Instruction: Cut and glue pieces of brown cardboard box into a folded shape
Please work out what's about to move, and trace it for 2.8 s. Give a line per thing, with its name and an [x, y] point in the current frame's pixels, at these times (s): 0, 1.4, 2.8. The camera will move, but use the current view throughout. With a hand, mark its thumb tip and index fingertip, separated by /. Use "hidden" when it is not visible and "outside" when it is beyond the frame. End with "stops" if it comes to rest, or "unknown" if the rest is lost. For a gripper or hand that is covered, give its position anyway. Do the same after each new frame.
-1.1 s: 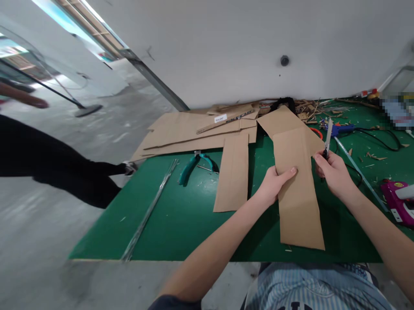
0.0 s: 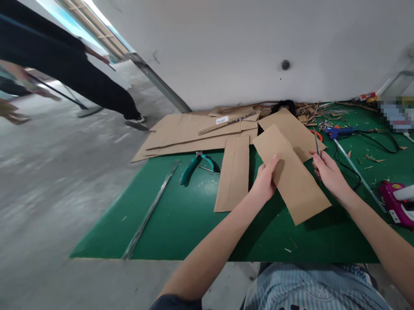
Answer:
narrow cardboard strip: [290, 172] [290, 190] [280, 187]
metal utility knife: hidden [314, 150] [293, 164]
left hand: [278, 156]/[281, 157] [288, 162]/[287, 164] [278, 158]/[289, 167]

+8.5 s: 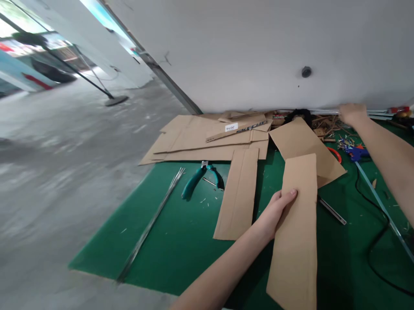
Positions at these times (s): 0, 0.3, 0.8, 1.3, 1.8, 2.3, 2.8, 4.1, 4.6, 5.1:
narrow cardboard strip: [296, 231] [296, 223] [293, 230] [295, 254] [304, 256] outside [314, 307] [330, 307] stops
creased cardboard strip: [239, 193] [239, 193] [239, 193] [239, 193] [239, 193] [239, 193] [239, 193] [239, 193] [239, 193] [244, 202]
wide cardboard sheet: [304, 145] [304, 145] [304, 145] [304, 145] [304, 145] [304, 145] [304, 145] [287, 103] [256, 127] [222, 156]
metal utility knife: [332, 211] [332, 211] [332, 211] [332, 211] [318, 199] [341, 183] [354, 181] [351, 187] [345, 187] [336, 193]
bunch of translucent glue sticks: [343, 112] [338, 113] [331, 110] [360, 126] stops
left hand: [296, 189]/[294, 192] [295, 188]/[294, 192] [293, 187]/[292, 190] [292, 187]/[297, 193] [283, 182]/[284, 183] [287, 188]/[283, 180] [293, 187]/[287, 173] [265, 108]/[266, 101] unknown
right hand: [339, 112]/[339, 110] [337, 114]/[336, 112] [328, 113]/[330, 110] [333, 113]/[328, 113] [322, 206]/[318, 198] [347, 202]/[343, 194] [356, 194]/[354, 189] [360, 201]/[350, 181] [355, 203]/[347, 184] [348, 208]/[334, 188]

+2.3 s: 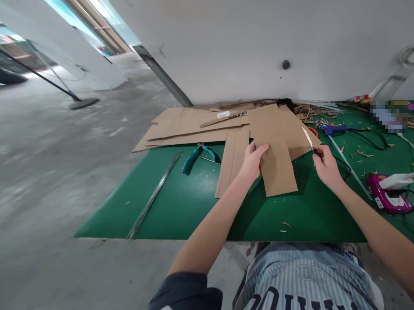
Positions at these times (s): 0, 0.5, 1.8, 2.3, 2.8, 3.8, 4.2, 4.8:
narrow cardboard strip: [273, 151] [279, 173] [286, 173] stops
creased cardboard strip: [232, 160] [232, 160] [232, 160] [232, 160] [236, 169] [244, 167] [250, 145] [259, 122]
wide cardboard sheet: [294, 132] [294, 132] [263, 80] [244, 96] [220, 117] stops
metal utility knife: [311, 145] [321, 143] [322, 152] [318, 152] [309, 153] hidden hidden hidden
left hand: [269, 145]/[266, 142] [275, 148]/[271, 142] [249, 89]/[249, 84] unknown
right hand: [315, 155]/[312, 151] [321, 150]/[321, 148] [327, 159]/[320, 145] [324, 161]/[318, 148] [316, 161]/[306, 148] [274, 249]/[272, 214] [193, 296]/[190, 271] [333, 130]/[333, 127]

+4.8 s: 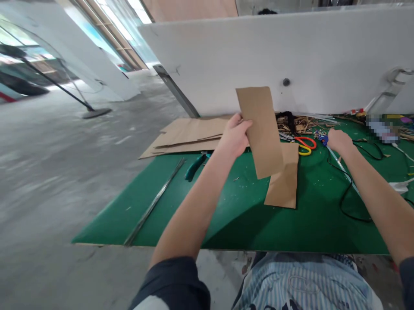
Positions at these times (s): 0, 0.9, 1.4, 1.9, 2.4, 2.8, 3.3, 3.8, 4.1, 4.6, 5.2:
creased cardboard strip: [261, 132] [270, 141] [267, 140] [259, 162] [257, 182] stops
blue hot glue gun: [325, 139] [350, 86] [338, 101] [322, 162] [313, 164] stops
left hand: [253, 122]/[251, 115] [261, 127]/[265, 122] [259, 127]/[260, 123] [264, 146]/[269, 142] [264, 162]/[266, 160] stops
right hand: [331, 140]/[331, 138] [346, 103]/[354, 87] [327, 111]/[330, 107] [308, 166]/[309, 167] [302, 167]/[307, 174] stops

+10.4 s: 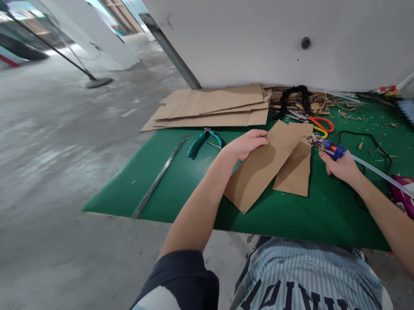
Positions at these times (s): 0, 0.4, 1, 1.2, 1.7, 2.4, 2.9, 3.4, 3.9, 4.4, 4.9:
blue hot glue gun: [332, 149] [333, 149] [331, 151] [329, 154] [331, 151] [330, 152] [326, 157] [328, 154] [324, 159] [324, 158] [319, 164]
right hand: [318, 153]/[328, 167] [317, 153]/[321, 161] [316, 156]/[328, 166] [316, 158]/[329, 167] [316, 156]/[323, 163] [316, 157]/[321, 162] [314, 163]/[327, 167] [315, 159]/[322, 163] [312, 165]/[322, 167] [312, 164]/[322, 166] [308, 170]/[319, 171]

